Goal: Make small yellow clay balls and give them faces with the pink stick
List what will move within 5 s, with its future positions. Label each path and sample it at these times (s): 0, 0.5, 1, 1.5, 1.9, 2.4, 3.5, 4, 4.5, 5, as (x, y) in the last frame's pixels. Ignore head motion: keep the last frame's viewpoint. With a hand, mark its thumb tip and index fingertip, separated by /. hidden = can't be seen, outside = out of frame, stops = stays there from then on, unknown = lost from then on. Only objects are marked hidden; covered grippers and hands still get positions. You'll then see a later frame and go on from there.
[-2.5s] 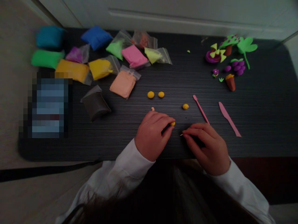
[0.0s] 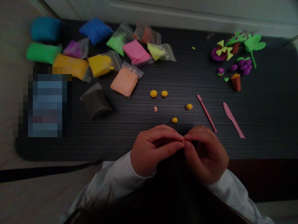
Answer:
small yellow clay ball: (175, 120) (175, 120) (175, 120) (175, 120) (175, 120) (175, 120) (175, 120) (180, 123) (182, 125) (183, 126)
tiny peach clay strip: (183, 142) (183, 142) (182, 141) (182, 142) (182, 141) (183, 141) (188, 132) (182, 126) (185, 127) (185, 128)
left hand: (181, 145)/(185, 142) (180, 145)/(185, 141) (179, 144)/(184, 141) (179, 146)/(185, 140) (179, 145)/(184, 142) (179, 145)/(185, 142) (173, 129)/(173, 120) (180, 128)/(181, 120) (183, 131)/(185, 122) (184, 131)/(185, 122)
right hand: (186, 145)/(187, 139) (187, 149)/(186, 141) (183, 148)/(184, 142) (185, 148)/(184, 144) (185, 147)/(184, 143) (184, 146)/(186, 141) (190, 136)/(190, 132) (186, 131)/(186, 126) (188, 131)/(187, 127) (188, 132)/(188, 128)

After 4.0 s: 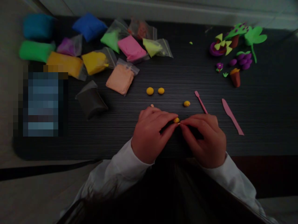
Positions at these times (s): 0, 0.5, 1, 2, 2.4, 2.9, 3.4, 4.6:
small yellow clay ball: (176, 120) (179, 122) (179, 123) (184, 123) (182, 121) (182, 122) stops
tiny peach clay strip: (179, 124) (182, 125) (182, 125) (186, 126) stops
left hand: (177, 126)/(178, 117) (180, 128)/(181, 119) (180, 129)/(182, 120) (184, 129)/(188, 119) (182, 127)/(185, 117) (182, 128)/(185, 118) (183, 129)/(185, 118) (185, 130)/(186, 120)
right hand: (183, 128)/(183, 123) (185, 129)/(184, 124) (185, 129)/(185, 126) (188, 131)/(189, 127) (187, 130)/(187, 125) (187, 131)/(188, 126) (187, 131)/(187, 127) (186, 133)/(188, 130)

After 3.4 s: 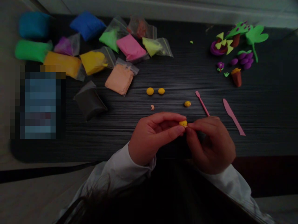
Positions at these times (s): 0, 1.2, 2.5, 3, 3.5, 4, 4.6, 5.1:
small yellow clay ball: (183, 124) (183, 125) (182, 127) (172, 118) (174, 122) (176, 123) (174, 121) (172, 115)
small yellow clay ball: (187, 104) (187, 104) (187, 104) (186, 104) (183, 127) (183, 128) (183, 127) (184, 104)
left hand: (184, 130)/(186, 120) (186, 131)/(187, 121) (182, 132)/(185, 122) (173, 124)/(171, 113) (174, 128)/(171, 117) (175, 130)/(173, 119) (172, 125)/(171, 114) (171, 119)/(171, 110)
right hand: (188, 132)/(189, 128) (187, 134)/(189, 132) (194, 136)/(196, 129) (188, 109)/(189, 103) (185, 135)/(184, 124) (184, 135)/(184, 125) (184, 135)/(185, 125) (186, 109)/(187, 105)

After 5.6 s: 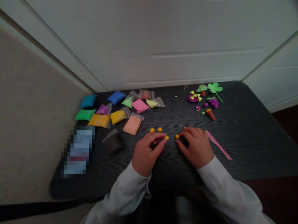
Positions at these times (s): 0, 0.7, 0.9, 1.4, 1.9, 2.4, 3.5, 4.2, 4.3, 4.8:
small yellow clay ball: (167, 138) (174, 145) (174, 145) (171, 133) stops
bag of black clay: (113, 142) (113, 142) (113, 142) (113, 142) (113, 142) (113, 142) (113, 142) (120, 153) (129, 174) hidden
left hand: (165, 142)/(167, 136) (172, 147)/(174, 144) (171, 147)/(174, 145) (168, 136)/(169, 132) (165, 134)/(167, 129) (159, 133)/(157, 122) (148, 136)/(148, 129) (122, 162)/(106, 150) (125, 183)/(107, 176) unknown
right hand: (179, 140)/(180, 136) (184, 139)/(182, 133) (186, 138)/(183, 132) (187, 137)/(185, 131) (188, 137)/(186, 130) (189, 136)/(187, 131) (186, 147)/(187, 146) (187, 140)/(181, 136) (189, 140)/(181, 135) unknown

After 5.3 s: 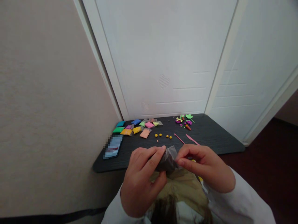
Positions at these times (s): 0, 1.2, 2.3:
left hand: (159, 167)/(166, 149) (167, 170)/(169, 182) (160, 163)/(160, 153)
right hand: (178, 162)/(178, 166) (173, 173)/(174, 178) (169, 156)/(171, 160)

